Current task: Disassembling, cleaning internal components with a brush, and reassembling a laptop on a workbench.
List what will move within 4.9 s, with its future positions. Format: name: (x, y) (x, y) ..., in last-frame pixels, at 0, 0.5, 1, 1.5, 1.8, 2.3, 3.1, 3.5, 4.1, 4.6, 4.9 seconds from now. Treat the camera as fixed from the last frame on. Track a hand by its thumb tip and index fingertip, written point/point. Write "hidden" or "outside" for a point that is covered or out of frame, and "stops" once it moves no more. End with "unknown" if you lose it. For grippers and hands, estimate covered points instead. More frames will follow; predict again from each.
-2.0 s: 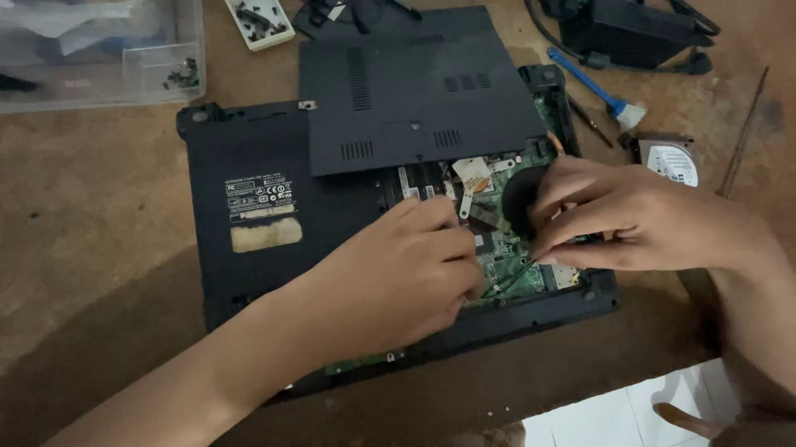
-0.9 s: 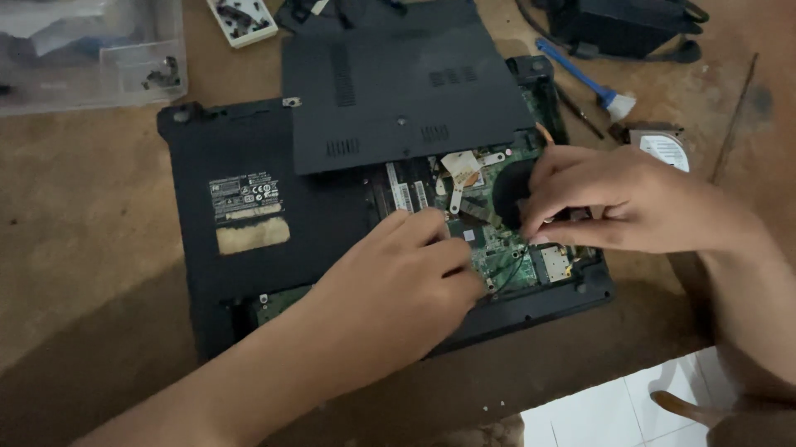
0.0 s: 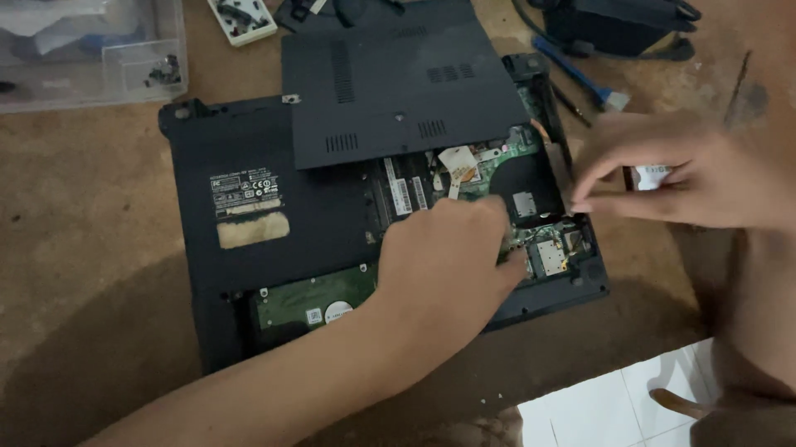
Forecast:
black vented laptop cover panel: (398, 81) (398, 81) (398, 81) (398, 81) (398, 81) (398, 81) (398, 81) (398, 81) (408, 67) (385, 82) (375, 99)
thin black internal wire: hidden hidden hidden hidden hidden (511, 267) (491, 271) (508, 285) stops
left hand: (520, 251)/(483, 260) (497, 259)/(505, 268) (478, 282)/(498, 277) (501, 270)/(507, 263) (499, 265)/(500, 274) (465, 283)/(466, 289) (442, 295)/(457, 295) (392, 213)/(394, 208) (360, 109)/(368, 91) (360, 134)/(344, 147) (341, 185)/(343, 177)
right hand: (587, 212)/(570, 208) (603, 233)/(565, 219) (601, 241)/(564, 226) (604, 242)/(569, 231) (590, 247)/(565, 233) (603, 243)/(567, 226) (524, 288)/(495, 269) (535, 255)/(517, 245) (527, 123)/(568, 61) (508, 139)/(523, 93) (499, 158)/(538, 107)

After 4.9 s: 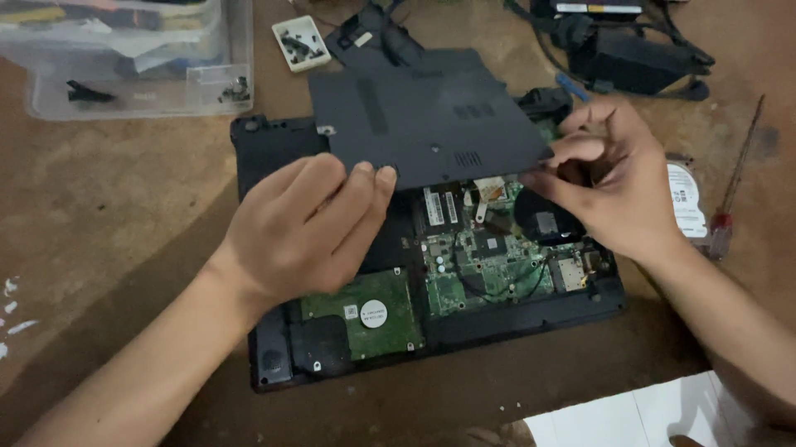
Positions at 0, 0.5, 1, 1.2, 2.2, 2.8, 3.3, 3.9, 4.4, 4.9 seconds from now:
black vented laptop cover panel: (420, 117) (431, 101) (420, 104) (425, 103) (429, 102) (473, 109) (497, 120) (494, 136) (500, 144) (511, 146)
left hand: (387, 189)/(390, 181) (411, 158)/(381, 179) (401, 157)/(373, 178) (405, 157)/(376, 177) (412, 160)/(386, 175) (426, 193)/(422, 185) (443, 217)/(439, 208) (425, 219)/(449, 205) (450, 219)/(461, 210) (436, 245)/(414, 244)
right hand: (525, 176)/(564, 132) (527, 175)/(589, 150) (464, 215)/(444, 167) (461, 204)/(453, 173) (477, 199)/(490, 217) (532, 179)/(530, 191) (559, 189)/(549, 213) (539, 200)/(534, 187) (545, 214)/(542, 197) (548, 221)/(566, 217)

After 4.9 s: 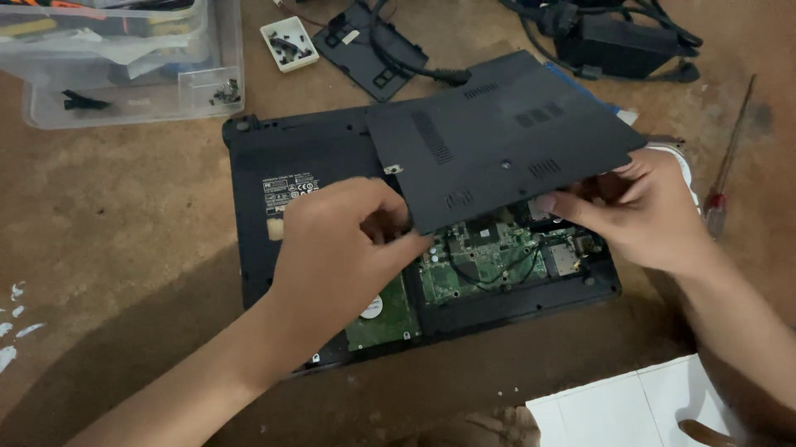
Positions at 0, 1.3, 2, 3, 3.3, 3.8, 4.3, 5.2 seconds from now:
black vented laptop cover panel: (498, 134) (512, 143) (503, 153) (486, 161) (487, 164) (483, 164) (499, 150) (554, 138)
left hand: (428, 235)/(405, 234) (484, 237)/(484, 168) (494, 247)/(504, 215) (401, 208)/(399, 229) (403, 215)/(403, 231) (412, 217)/(406, 244) (431, 192)/(438, 221) (456, 193)/(478, 198)
right hand: (538, 206)/(556, 202) (562, 204)/(567, 182) (553, 217)/(618, 243) (553, 224)/(559, 187) (557, 225)/(569, 200) (556, 219)/(563, 177) (578, 211)/(580, 200) (628, 205)/(613, 212)

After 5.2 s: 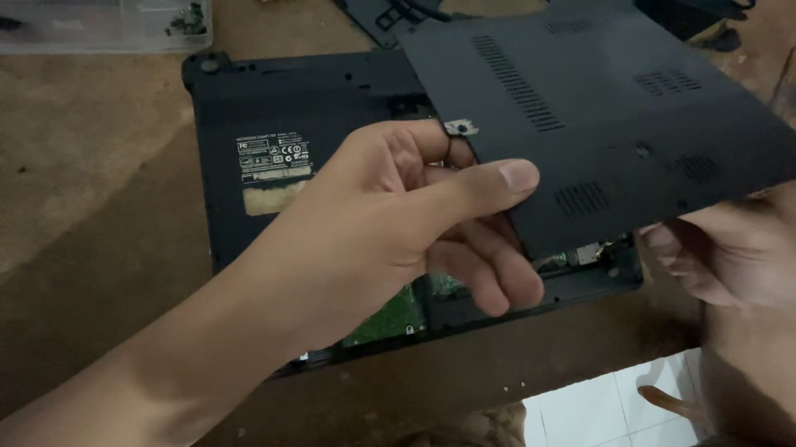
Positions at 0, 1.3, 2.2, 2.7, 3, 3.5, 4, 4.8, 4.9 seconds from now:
black vented laptop cover panel: (603, 112) (564, 125) (635, 111) (583, 149) (585, 158) (594, 123) (575, 139) (563, 186) (564, 189)
left hand: (518, 182)/(536, 187) (494, 188)/(520, 208) (552, 228)/(565, 199) (617, 163)/(557, 213) (619, 160)/(571, 201) (435, 151)/(415, 171) (427, 168)/(410, 186) (431, 178)/(419, 196) (427, 178)/(416, 197)
right hand: (657, 192)/(637, 199) (616, 178)/(653, 221) (702, 75)/(650, 139) (630, 76)/(608, 74) (641, 105)/(637, 72) (626, 82)/(595, 111) (626, 91)/(581, 51) (640, 145)/(584, 114) (640, 138)/(585, 117)

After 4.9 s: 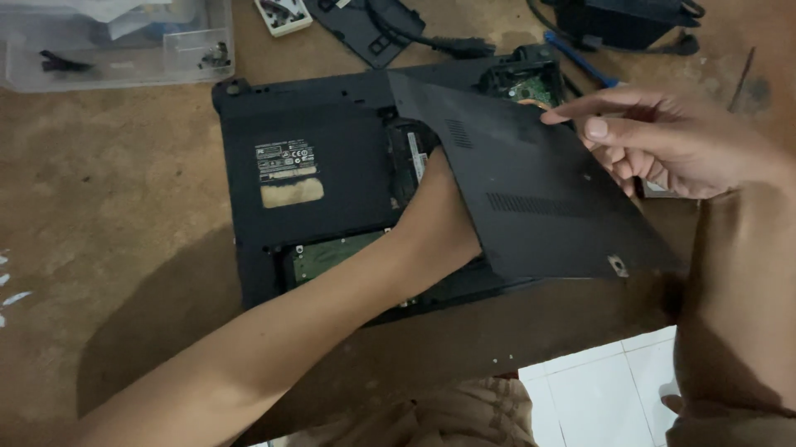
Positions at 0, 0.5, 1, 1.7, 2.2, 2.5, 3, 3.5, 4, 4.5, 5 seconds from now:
black vented laptop cover panel: (539, 183) (537, 168) (546, 175) (545, 178) (542, 180) (523, 170) (520, 172) (532, 189) (506, 170) stops
left hand: (421, 182)/(412, 199) (411, 186)/(403, 204) (411, 191)/(407, 208) (499, 189)/(496, 216) (508, 205)/(515, 206) (506, 213)/(516, 211) (436, 206)/(445, 201) (433, 230)/(441, 221) (430, 237)/(439, 223) (426, 244)/(436, 227) (415, 247)/(425, 224)
right hand: (589, 131)/(547, 117) (587, 118)/(549, 111) (586, 127)/(550, 122) (563, 141)/(547, 123) (566, 147)/(551, 130) (561, 144)/(549, 123) (563, 142)/(549, 127) (571, 151)/(550, 137) (575, 157)/(545, 125) (571, 153)/(544, 123) (572, 153)/(545, 117)

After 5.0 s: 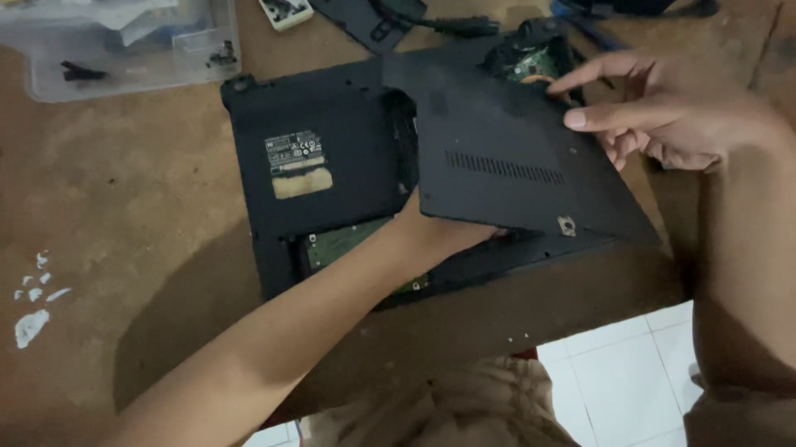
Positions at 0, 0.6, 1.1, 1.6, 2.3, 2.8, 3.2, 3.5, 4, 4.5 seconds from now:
black vented laptop cover panel: (512, 147) (506, 152) (496, 173) (484, 172) (494, 148) (496, 147) (492, 149) (491, 144) (502, 149) (500, 151)
left hand: (424, 233)/(433, 209) (475, 262)/(492, 216) (410, 202)/(442, 164) (379, 198)/(382, 135) (419, 114)/(436, 75) (447, 163)/(450, 62) (416, 109)/(444, 80) (433, 117)/(440, 58) (457, 127)/(451, 63) (479, 148)/(451, 70)
right hand: (576, 125)/(547, 90) (574, 132)/(534, 83) (572, 129)/(543, 80) (574, 140)/(566, 112) (584, 186)/(622, 209) (582, 192)/(621, 209) (594, 156)/(592, 164) (596, 115)/(590, 142) (582, 130)/(566, 96) (558, 103)/(554, 83)

